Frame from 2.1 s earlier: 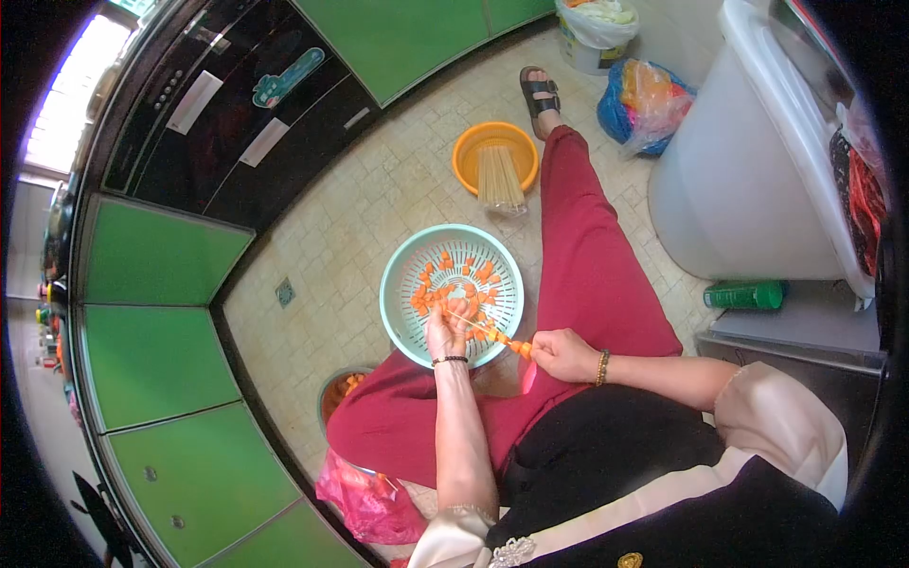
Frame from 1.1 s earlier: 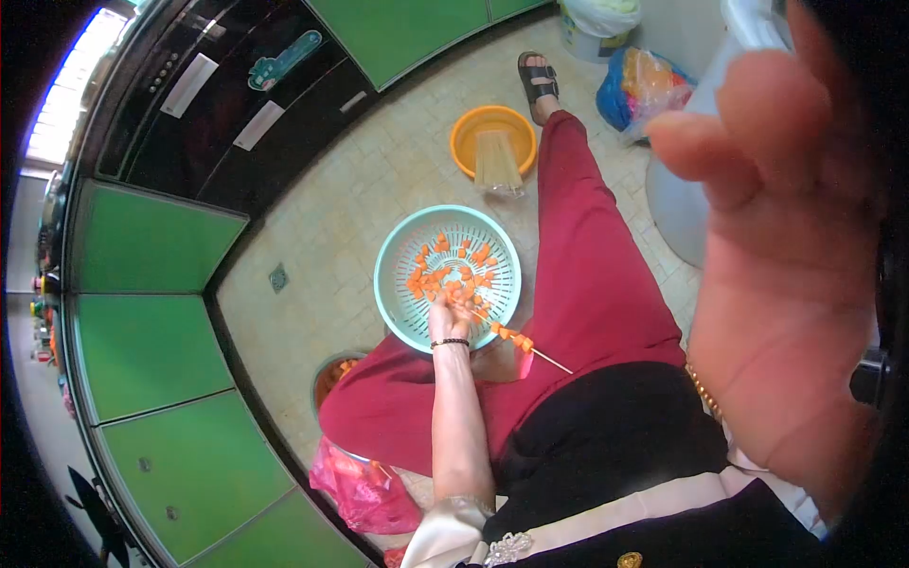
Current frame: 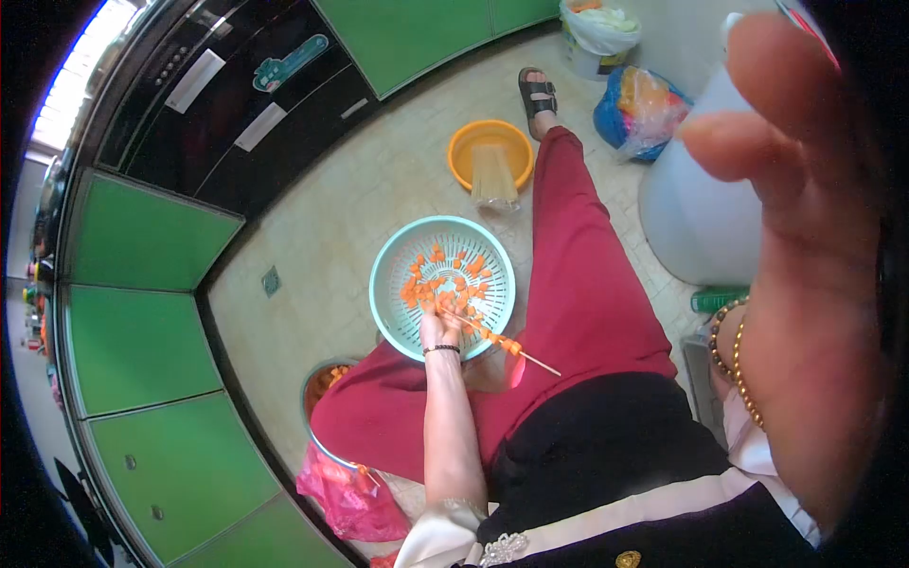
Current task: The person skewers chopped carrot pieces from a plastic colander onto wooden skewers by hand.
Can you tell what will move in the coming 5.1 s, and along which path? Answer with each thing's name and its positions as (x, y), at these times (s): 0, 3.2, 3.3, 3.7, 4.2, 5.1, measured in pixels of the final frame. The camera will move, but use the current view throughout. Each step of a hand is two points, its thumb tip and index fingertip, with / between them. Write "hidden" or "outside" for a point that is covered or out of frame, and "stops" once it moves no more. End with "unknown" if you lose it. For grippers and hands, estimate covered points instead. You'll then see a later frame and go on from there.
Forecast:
wooden skewer with carrot pieces: (498, 341) (485, 298) (485, 298) (485, 298) (477, 298) (455, 393)

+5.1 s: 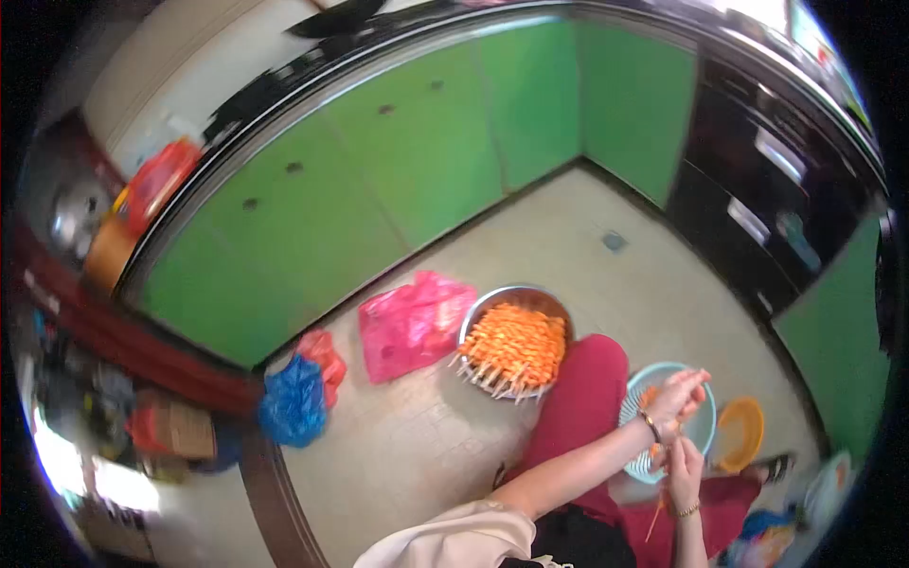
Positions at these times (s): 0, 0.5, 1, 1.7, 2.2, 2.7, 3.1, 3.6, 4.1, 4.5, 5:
wooden skewer with carrot pieces: (666, 476) (680, 464) (663, 430) (613, 465) (641, 461) (694, 474) (719, 488) (711, 454) (697, 455) (691, 456) (688, 476)
left hand: (700, 371)/(706, 381) (697, 356)/(707, 373) (633, 337)/(646, 352) (576, 355)/(602, 376) (606, 369)/(627, 383) (705, 387)/(711, 408) (745, 420)/(742, 441) (726, 400)/(727, 418) (718, 413)/(717, 430) (707, 420)/(708, 439) (669, 416)/(667, 426)
right hand: (679, 442)/(667, 448) (692, 418)/(684, 427) (651, 381)/(648, 393) (594, 411)/(592, 417) (623, 403)/(610, 403) (703, 437)/(696, 442) (738, 447)/(731, 448) (725, 465)/(717, 467) (712, 463)/(703, 468) (705, 460)/(695, 464) (683, 494)/(676, 499)

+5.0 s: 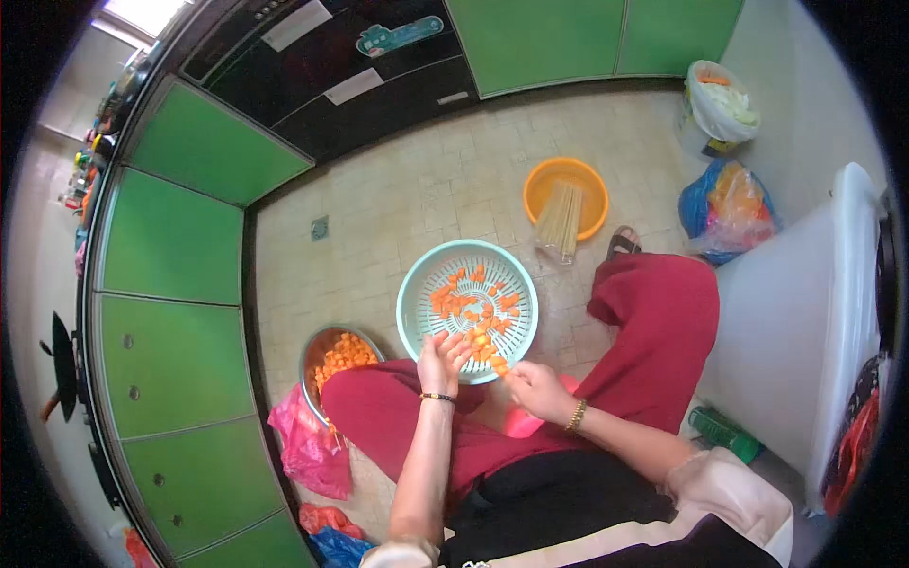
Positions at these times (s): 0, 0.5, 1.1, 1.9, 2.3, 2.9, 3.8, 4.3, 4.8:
wooden skewer with carrot pieces: (494, 359) (511, 333) (507, 338) (507, 349) (499, 373) (493, 397) stops
orange carrot piece: hidden hidden hidden (458, 303) (452, 321) (440, 336) (441, 334) hidden hidden
left hand: (430, 332)/(446, 331) (456, 285)/(450, 284) (452, 293)/(445, 290) (458, 307)/(458, 309) (452, 323)/(454, 320) (440, 342)/(443, 337) (427, 327)/(449, 330) (443, 322)/(460, 330) (448, 322)/(461, 331)
right hand: (507, 381)/(510, 388) (524, 352)/(524, 359) (517, 355)/(517, 361) (520, 366)/(522, 370) (521, 393)/(524, 396) (519, 417)/(521, 418) (510, 420)/(515, 422) (488, 371)/(490, 379) (467, 361)/(469, 369)

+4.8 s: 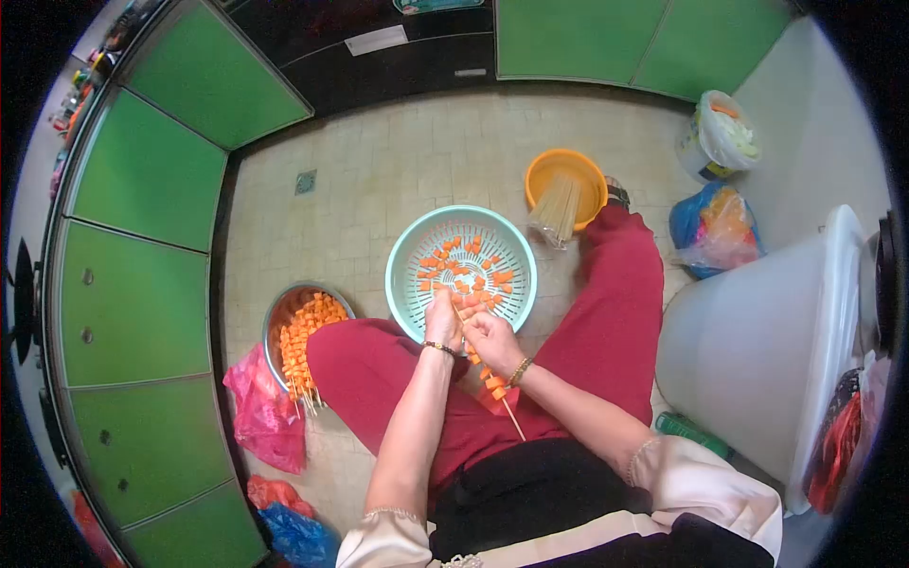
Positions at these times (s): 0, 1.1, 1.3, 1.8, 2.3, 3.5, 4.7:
wooden skewer with carrot pieces: (484, 372) (493, 347) (493, 345) (498, 347) (506, 302) (506, 340) (506, 343)
left hand: (447, 286)/(459, 297) (446, 284)/(463, 295) (457, 291)/(474, 302) (467, 300)/(483, 310) (457, 275)/(474, 286) (453, 287)/(454, 283) (460, 299)/(461, 296)
right hand: (465, 328)/(466, 337) (474, 331)/(475, 339) (477, 329)/(476, 335) (483, 330)/(486, 336) (509, 311)/(507, 316) (524, 354)/(518, 353) (522, 362)/(515, 363)

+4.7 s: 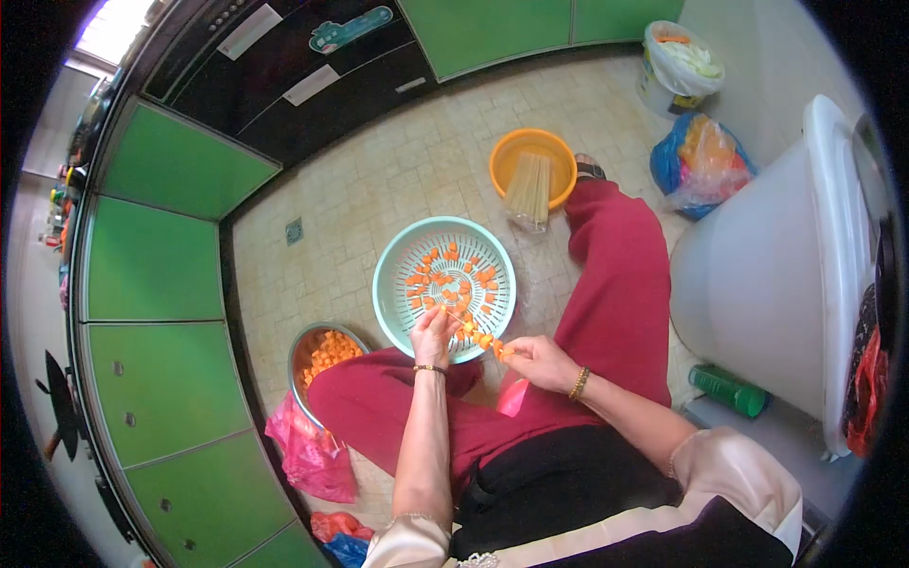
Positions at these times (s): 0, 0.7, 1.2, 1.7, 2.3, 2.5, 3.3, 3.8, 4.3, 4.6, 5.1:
wooden skewer with carrot pieces: (490, 342) (487, 370) (495, 370) (511, 369) (491, 330) (510, 300) (500, 314) (483, 344) stops
orange carrot piece: hidden hidden hidden hidden hidden hidden (445, 294) (437, 307) (436, 313) stops
left hand: (440, 310)/(441, 307) (425, 293)/(442, 301) (442, 283)/(454, 292) (473, 294)/(488, 304) (413, 300)/(441, 298) (435, 308)/(437, 310) (442, 292)/(439, 294) (427, 303)/(429, 298) (426, 309)/(427, 305) (429, 310)/(432, 304) (430, 314)/(434, 309)
right hand: (505, 359)/(501, 361) (478, 342)/(477, 352) (475, 339)/(476, 346) (487, 327)/(490, 334) (509, 347)/(504, 361) (520, 326)/(513, 339) (514, 340)/(510, 353) (511, 371)/(511, 380) stops

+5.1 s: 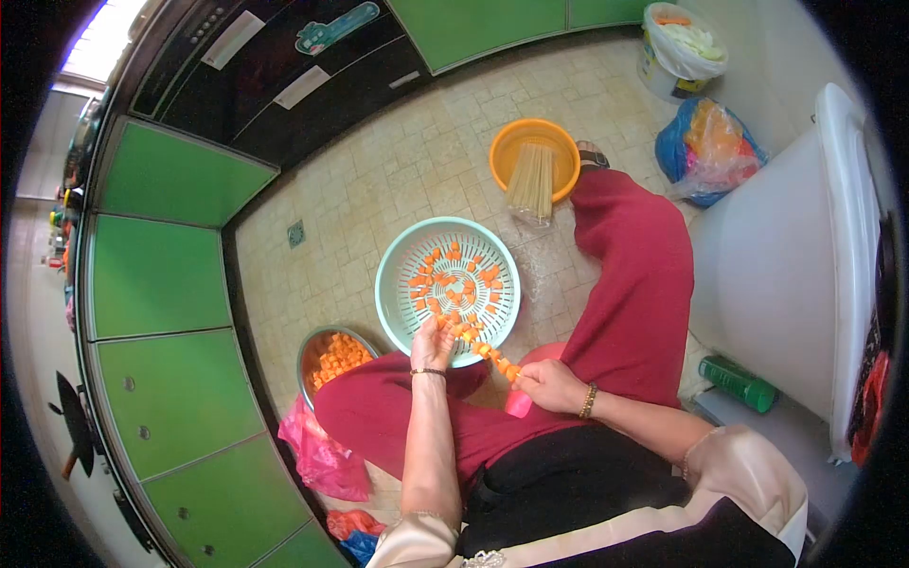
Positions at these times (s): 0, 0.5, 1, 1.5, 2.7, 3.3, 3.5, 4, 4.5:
wooden skewer with carrot pieces: (491, 355) (496, 351) (514, 327) (504, 338) (503, 333) (496, 346) (497, 345) (498, 346) (488, 354)
left hand: (433, 317)/(437, 312) (430, 316)/(437, 312) (454, 316)/(448, 316) (442, 305)/(447, 303) (445, 292)/(446, 292) (448, 306)/(450, 303) (448, 306)/(450, 302) (445, 304)/(446, 301) (427, 302)/(441, 302)
right hand: (519, 383)/(522, 389) (520, 376)/(525, 385) (529, 355)/(526, 365) (523, 365)/(526, 374) (521, 360)/(528, 370) (519, 374)/(527, 381) (521, 374)/(528, 381) (522, 374)/(524, 381) (516, 380)/(515, 388)

